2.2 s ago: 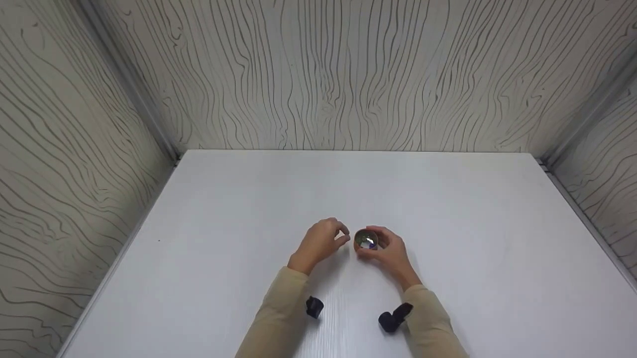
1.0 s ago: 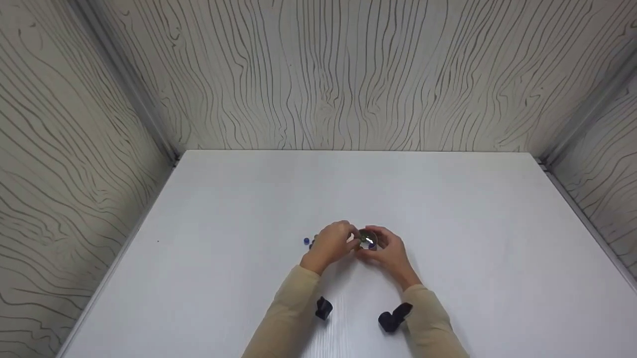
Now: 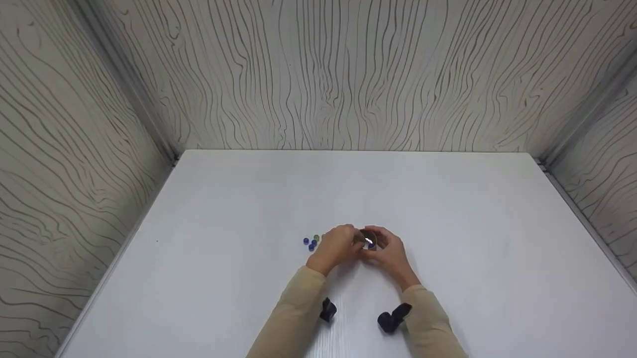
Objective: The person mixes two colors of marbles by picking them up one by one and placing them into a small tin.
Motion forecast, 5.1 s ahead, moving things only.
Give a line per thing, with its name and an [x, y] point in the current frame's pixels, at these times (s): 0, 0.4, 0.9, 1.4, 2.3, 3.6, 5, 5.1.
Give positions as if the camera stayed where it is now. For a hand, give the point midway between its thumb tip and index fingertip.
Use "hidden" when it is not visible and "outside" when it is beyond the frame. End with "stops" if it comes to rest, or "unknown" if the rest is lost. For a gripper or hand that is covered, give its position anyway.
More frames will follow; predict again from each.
left hand: [368, 250] [367, 250] [364, 249] [360, 246] [345, 238] [331, 239] [319, 242] [319, 241]

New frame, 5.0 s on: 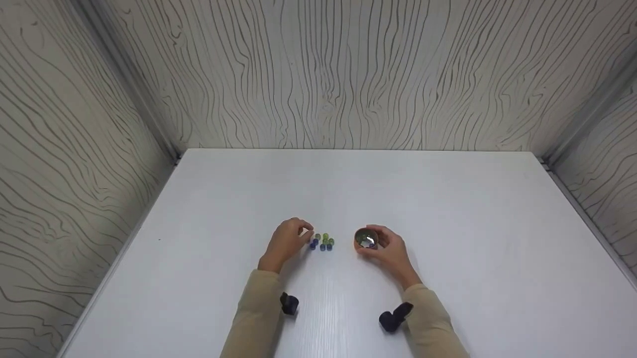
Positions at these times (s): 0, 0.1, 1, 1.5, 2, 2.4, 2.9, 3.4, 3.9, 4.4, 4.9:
blue glass marble: [307, 239] [307, 239] [307, 239] [308, 239] [307, 240] [307, 239] [307, 240] [308, 237] [314, 236] [319, 236] [323, 235]

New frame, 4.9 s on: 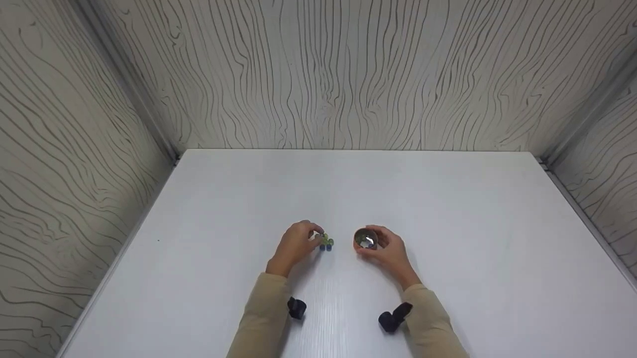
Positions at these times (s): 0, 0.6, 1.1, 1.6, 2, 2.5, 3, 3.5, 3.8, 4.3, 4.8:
blue glass marble: [322, 236] [330, 236] [336, 238] [345, 241] [348, 240] [353, 241] [356, 240] [360, 240] [360, 240] [363, 240] hidden
left hand: [330, 245] [337, 246] [343, 247] [353, 251] [356, 249] [360, 250] [363, 250] stops

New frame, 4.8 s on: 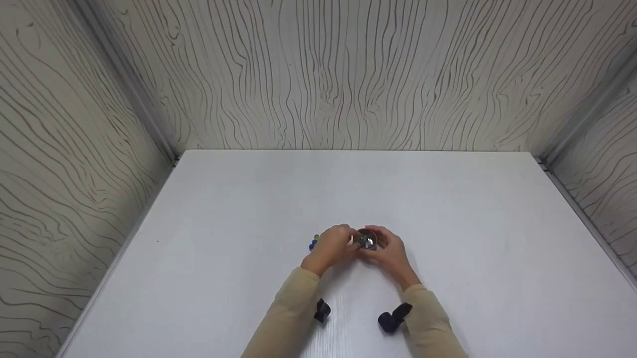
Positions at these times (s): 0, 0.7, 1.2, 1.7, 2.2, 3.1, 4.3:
left hand: [366, 250] [354, 249] [349, 249] [343, 247] [336, 246] [325, 247] [319, 253]

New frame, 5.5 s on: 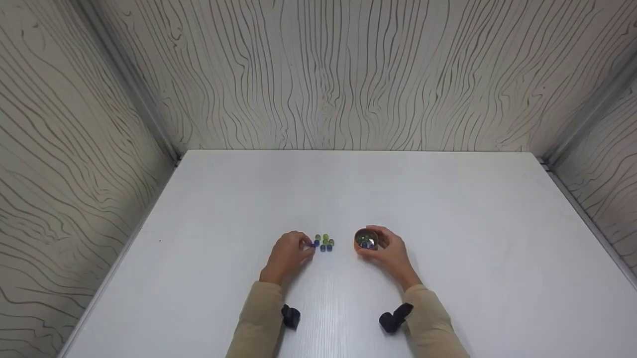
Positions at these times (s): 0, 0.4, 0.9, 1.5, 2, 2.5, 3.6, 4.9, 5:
blue glass marble: [314, 247] [313, 247] [313, 246] [316, 243] [322, 244] [328, 244] [344, 242] [357, 241] [358, 241]
left hand: [320, 256] [320, 256] [320, 256] [323, 254] [329, 254] [336, 253] [351, 252] [365, 249] [365, 249]

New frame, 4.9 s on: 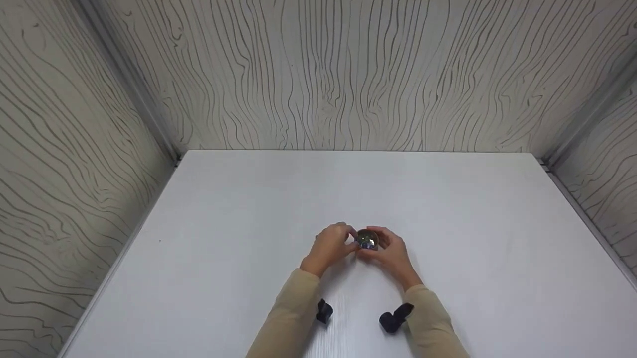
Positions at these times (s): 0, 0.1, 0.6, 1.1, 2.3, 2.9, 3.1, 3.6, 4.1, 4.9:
left hand: [365, 249] [365, 249] [366, 249] [361, 247] [327, 246] [324, 251] stops

